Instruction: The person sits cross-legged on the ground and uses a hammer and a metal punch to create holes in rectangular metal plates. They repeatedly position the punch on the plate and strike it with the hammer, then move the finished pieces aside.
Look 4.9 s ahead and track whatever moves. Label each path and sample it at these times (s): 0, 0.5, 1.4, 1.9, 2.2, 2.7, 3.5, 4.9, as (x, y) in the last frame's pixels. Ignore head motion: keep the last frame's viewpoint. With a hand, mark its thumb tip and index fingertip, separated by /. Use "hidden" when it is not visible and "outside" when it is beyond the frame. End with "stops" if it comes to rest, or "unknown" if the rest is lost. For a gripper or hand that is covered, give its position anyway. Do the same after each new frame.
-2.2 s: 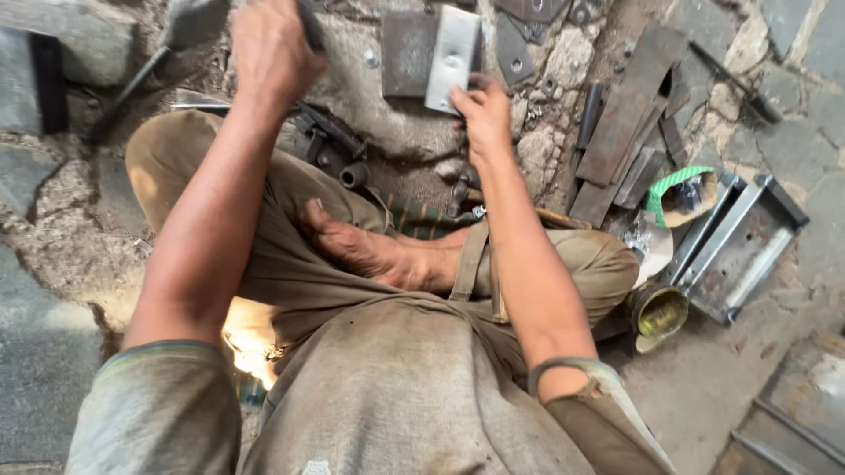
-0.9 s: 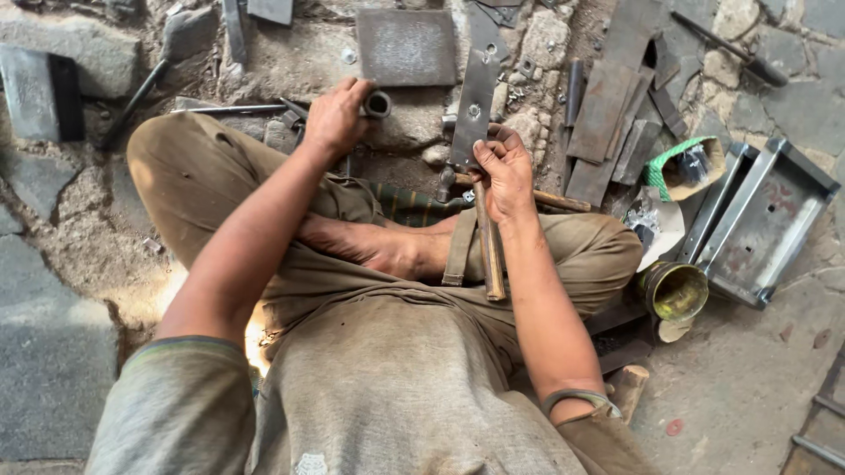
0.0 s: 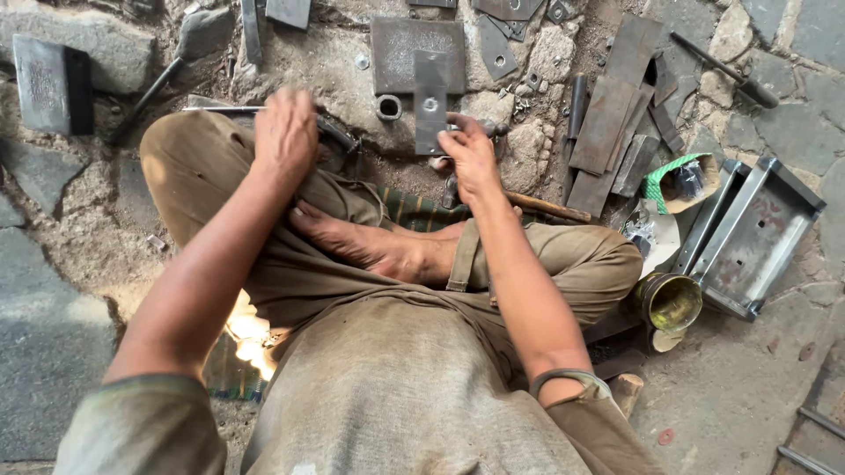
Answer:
ball-peen hammer with wooden handle: (486, 139) (486, 139) (495, 199) (761, 367) (499, 144) (490, 198) (491, 195) (467, 255)
rectangular metal plate with center hole: (430, 103) (399, 110) (392, 124) (392, 124) (392, 124) (392, 124) (400, 70) (429, 167)
short dark metal punch: hidden (294, 90) (382, 89) (389, 90) (375, 88) (292, 58) stops
left hand: (312, 107)/(303, 99) (309, 103)/(302, 102) (391, 101)/(394, 69) (393, 99)/(380, 27) (393, 106)/(380, 33) (386, 124)/(354, 115) (384, 96)/(361, 72) (407, 174)/(398, 171)
right hand: (438, 133)/(443, 115) (413, 135)/(416, 114) (478, 203)/(468, 198) (567, 219)/(599, 187) (494, 198)/(497, 196) (480, 211)/(483, 219) (479, 229)/(483, 228) (431, 167)/(431, 156)

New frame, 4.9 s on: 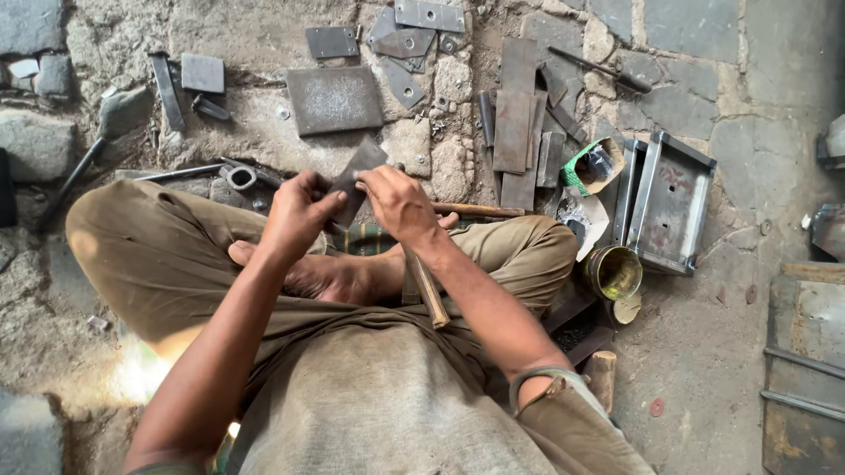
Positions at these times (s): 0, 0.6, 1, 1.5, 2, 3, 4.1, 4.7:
ball-peen hammer with wooden handle: (417, 264) (417, 264) (425, 234) (418, 113) (392, 126) (386, 149) (402, 133) (407, 118)
rectangular metal plate with center hole: (354, 181) (347, 162) (325, 94) (329, 98) (329, 100) (324, 106) (333, 100) (334, 103)
left hand: (342, 196)/(334, 196) (330, 177)/(325, 174) (307, 115)/(283, 101) (317, 122)/(299, 121) (318, 126)/(296, 125) (315, 126)/(295, 125) (329, 134)/(313, 104) (327, 139)/(311, 112)
right hand: (363, 186)/(361, 176) (377, 198)/(391, 172) (408, 224)/(409, 230) (404, 152)/(407, 151) (403, 157)/(414, 175) (397, 167)/(411, 179) (417, 160)/(421, 178) (418, 144)/(426, 160)

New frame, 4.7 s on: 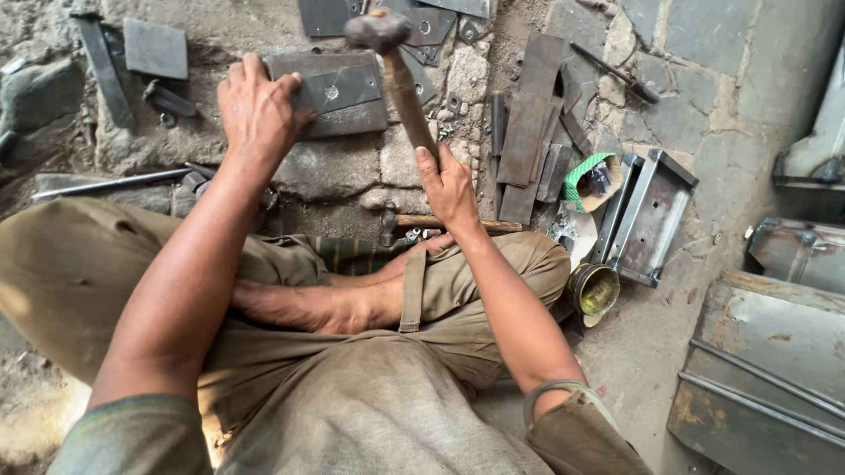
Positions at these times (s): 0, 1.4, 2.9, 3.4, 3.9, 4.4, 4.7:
ball-peen hammer with wooden handle: (412, 112) (408, 227) (425, 100) (435, 118) (751, 156) (718, 133) (435, 111)
square steel block: (156, 49) hidden (296, 79) (324, 82) (322, 83) (354, 85) (354, 83)
left hand: (311, 119)/(293, 83) (158, 27)/(141, 12) (307, 104)/(292, 47) (335, 107)/(320, 47) (325, 109)/(304, 56) (348, 108)/(330, 63) (352, 107)/(333, 56)
right hand: (423, 147)/(426, 159) (418, 225)/(400, 254) (422, 150)/(422, 154) (407, 167)/(416, 156) (586, 203)/(557, 171) (575, 198)/(550, 172) (443, 150)/(441, 159)

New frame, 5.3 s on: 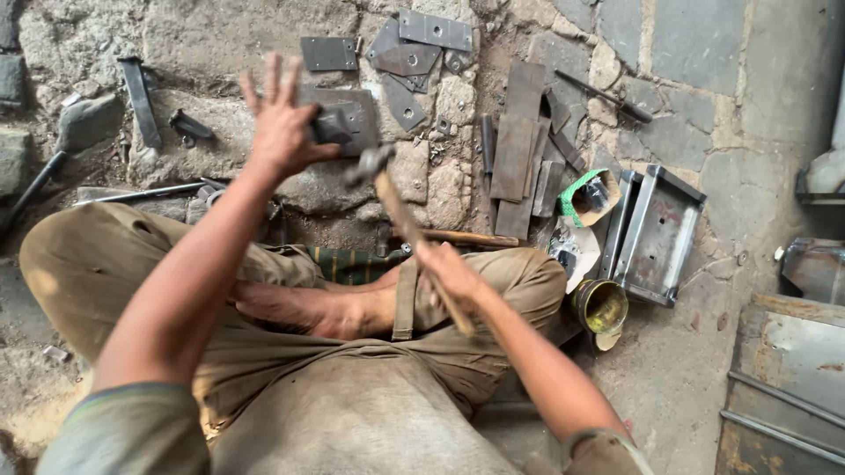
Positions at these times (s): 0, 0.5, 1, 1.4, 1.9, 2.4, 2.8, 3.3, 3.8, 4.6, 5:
ball-peen hammer with wooden handle: (407, 227) (389, 279) (389, 279) (389, 279) (379, 271) (391, 282) (453, 241) (447, 161) (390, 135) (455, 165) (417, 150)
rectangular metal plate with center hole: (341, 119) (312, 122) (352, 122) stops
square steel block: (329, 128) (156, 76) (267, 145) stops
long pointed metal punch: (261, 205) (261, 205) (261, 205) (261, 205) (255, 146) (247, 81) (280, 84) (283, 81) (310, 96) (301, 102) (309, 99)
left hand: (341, 155)/(316, 122) (207, 109)/(172, 103) (284, 187)/(265, 142) (39, 180)/outside (269, 193)/(263, 192) (264, 81)/(222, 61) (295, 96)/(267, 75) (301, 92)/(274, 72) (321, 115)/(311, 90) (314, 114)/(297, 98) (321, 115)/(307, 101)
right hand: (417, 245)/(417, 270) (309, 177)/(310, 112) (343, 168)/(341, 111) (378, 244)/(397, 223) (368, 264)/(366, 255) (364, 285)/(366, 265) (437, 269)/(441, 245) (431, 207)/(439, 170) (395, 150)/(397, 138) (450, 208)/(445, 195) (414, 179)/(413, 176)

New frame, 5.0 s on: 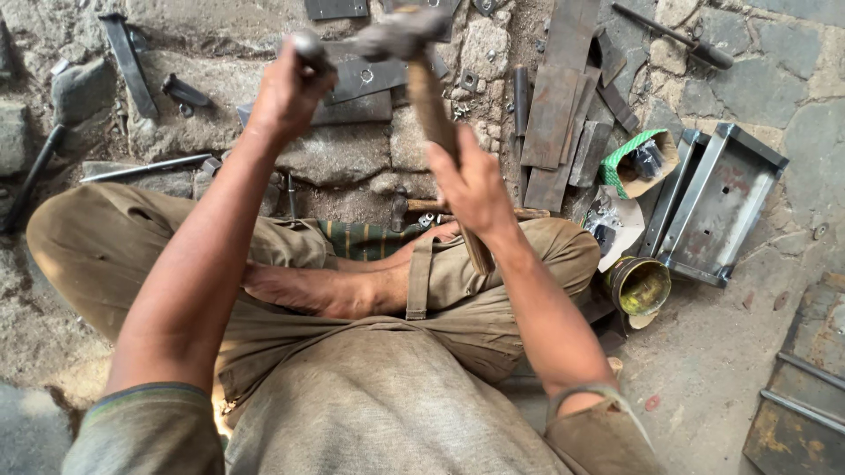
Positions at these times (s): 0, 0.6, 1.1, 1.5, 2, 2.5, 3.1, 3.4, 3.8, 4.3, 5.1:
ball-peen hammer with wooden handle: (433, 119) (473, 127) (437, 103) (472, 177) (470, 121) (482, 181) (473, 178) (477, 167) (486, 99) (475, 177) (439, 140)
rectangular metal plate with center hole: (366, 75) (366, 75) (366, 75) (366, 75) (366, 75) (364, 72) (345, 89) stops
long pointed metal punch: (313, 55) (309, 24) (337, 32) (315, 49) (342, 61) (342, 72) (312, 33) (313, 37) (353, 52) (315, 56) (349, 69)
left hand: (333, 71)/(317, 54) (326, 30)/(305, 17) (345, 45)/(337, 26) (333, 61)/(315, 52) (353, 76)/(337, 64) (343, 90)/(329, 64) (325, 35)/(301, 23) (327, 38)/(298, 18) (359, 69)/(347, 46) (333, 62)/(312, 47) (355, 85)/(344, 68)
right hand: (432, 149)/(433, 143) (471, 157)/(465, 150) (431, 115)/(433, 119) (466, 186)/(463, 190) (442, 154)/(446, 138) (475, 190)/(470, 197) (468, 193)/(463, 192) (472, 185)/(466, 180) (454, 142)/(457, 117) (470, 189)/(466, 195) (435, 157)/(440, 152)

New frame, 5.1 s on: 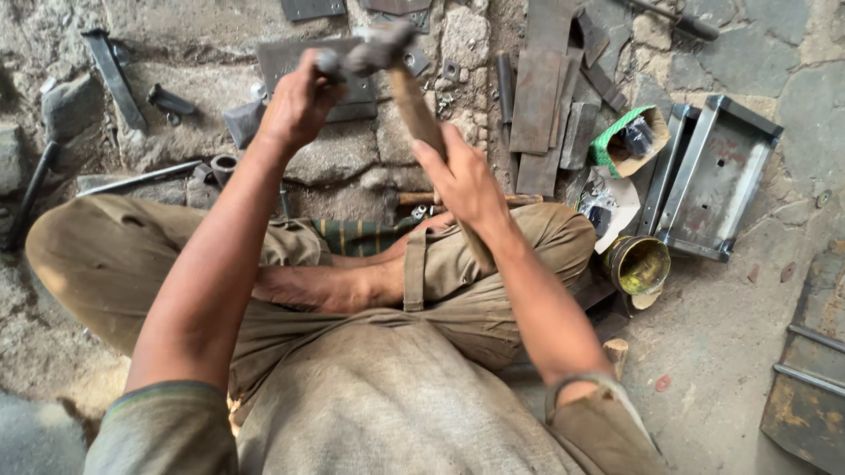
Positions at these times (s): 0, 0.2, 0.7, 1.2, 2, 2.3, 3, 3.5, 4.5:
ball-peen hammer with wooden handle: (422, 129) (471, 145) (479, 128) (435, 91) (486, 140) (541, 112) (438, 234) (437, 232) (436, 250)
rectangular metal plate with center hole: (337, 92) (337, 92) (337, 92) (337, 92) (337, 92) (337, 92) (337, 92) (337, 92) (357, 6)
long pointed metal punch: (329, 66) (308, 33) (317, 26) (358, 42) (328, 51) (353, 54) (362, 223) stops
left hand: (339, 83)/(327, 67) (323, 35)/(309, 28) (332, 39)/(312, 27) (361, 61)/(352, 41) (339, 59)/(319, 52) (361, 71)/(340, 58) (301, 103)/(285, 83) (294, 105)/(272, 56) (266, 164)/(233, 132)
right hand: (421, 147)/(427, 142) (466, 166)/(459, 158) (473, 162)/(465, 157) (424, 111)/(432, 114) (476, 167)/(470, 163) (499, 174)/(497, 147) (428, 202)/(422, 219) (425, 211)/(424, 218) (343, 28)/outside

